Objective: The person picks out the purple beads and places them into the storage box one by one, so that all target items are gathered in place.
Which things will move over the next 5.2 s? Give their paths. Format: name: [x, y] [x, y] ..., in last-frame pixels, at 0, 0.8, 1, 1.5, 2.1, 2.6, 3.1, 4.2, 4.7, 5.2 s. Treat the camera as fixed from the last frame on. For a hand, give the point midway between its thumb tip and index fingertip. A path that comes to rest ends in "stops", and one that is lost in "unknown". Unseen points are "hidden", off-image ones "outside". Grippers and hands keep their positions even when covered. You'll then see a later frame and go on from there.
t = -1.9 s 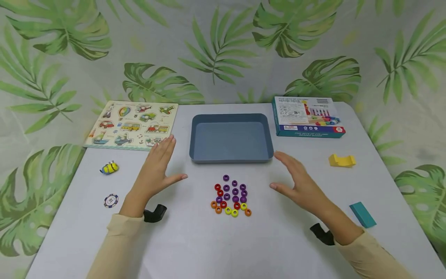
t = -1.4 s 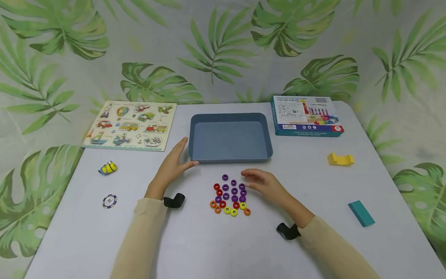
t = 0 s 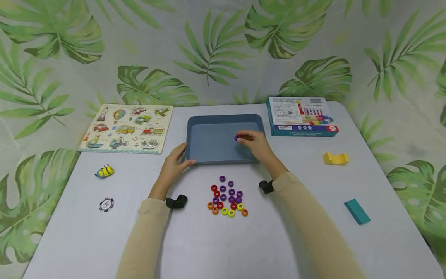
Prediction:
purple bead: [222, 178] [222, 178] [222, 178] [222, 178] [221, 173] [240, 137] [242, 143] stops
purple bead: [231, 184] [231, 184] [231, 184] [231, 184] [231, 184] [231, 184] [231, 184] [231, 184] [232, 183] [239, 147]
right hand: [240, 137] [235, 136] [230, 142] [224, 174] [223, 173] [242, 138] [244, 141] [235, 174] [233, 181] [242, 148]

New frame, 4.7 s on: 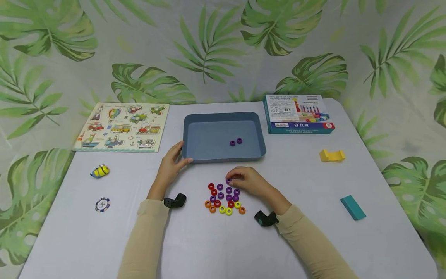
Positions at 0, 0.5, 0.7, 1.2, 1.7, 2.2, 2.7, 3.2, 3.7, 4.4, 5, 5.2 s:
purple bead: [229, 181] [236, 145] [237, 142] [237, 146] stops
purple bead: [236, 191] [236, 191] [236, 191] [236, 191] [236, 191] [236, 191] [236, 191] [242, 144] stops
right hand: [230, 179] [239, 146] [240, 142] [238, 146] [235, 151] [237, 186] [239, 190] [243, 148] [242, 141] [237, 147] [231, 187] [230, 189]

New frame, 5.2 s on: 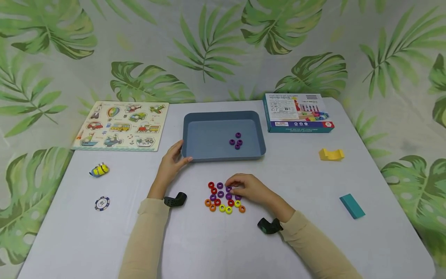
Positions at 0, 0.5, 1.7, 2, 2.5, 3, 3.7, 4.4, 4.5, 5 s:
purple bead: [229, 188] [234, 161] [232, 148] stops
purple bead: [220, 185] [220, 185] [220, 185] [220, 185] [220, 185] [221, 181] [235, 142] stops
right hand: [230, 188] [236, 161] [234, 143] [230, 153] [223, 183] [224, 179] [236, 139] [233, 141] [233, 147] [239, 186]

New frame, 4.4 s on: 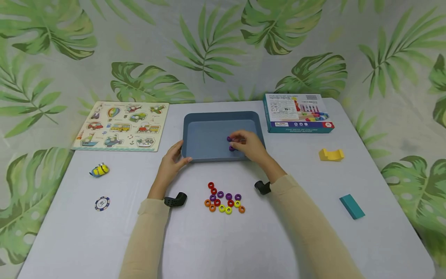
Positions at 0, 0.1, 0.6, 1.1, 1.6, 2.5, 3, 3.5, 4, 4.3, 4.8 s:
purple bead: [238, 197] [238, 197] [238, 197] [237, 195] [239, 147] [226, 147] [213, 157] stops
purple bead: [229, 196] [229, 196] [229, 196] [229, 196] [229, 196] [229, 196] [229, 196] [228, 195] [229, 180] [228, 148] [226, 144]
right hand: [233, 141] [232, 147] [239, 186] [240, 194] [243, 149] [231, 141] [230, 165] [230, 192] [231, 178] [231, 149] [228, 144]

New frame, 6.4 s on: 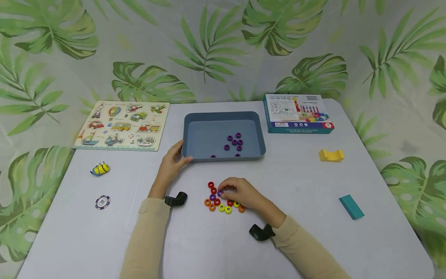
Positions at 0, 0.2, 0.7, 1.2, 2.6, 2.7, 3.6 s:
purple bead: [220, 193] [222, 182] [232, 145] [233, 148] [233, 149] [233, 149] hidden
purple bead: [213, 197] [213, 197] [213, 197] [213, 197] [212, 197] [212, 197] [225, 158]
right hand: [223, 192] [225, 180] [233, 145] [234, 146] [214, 197] [214, 197] [227, 159]

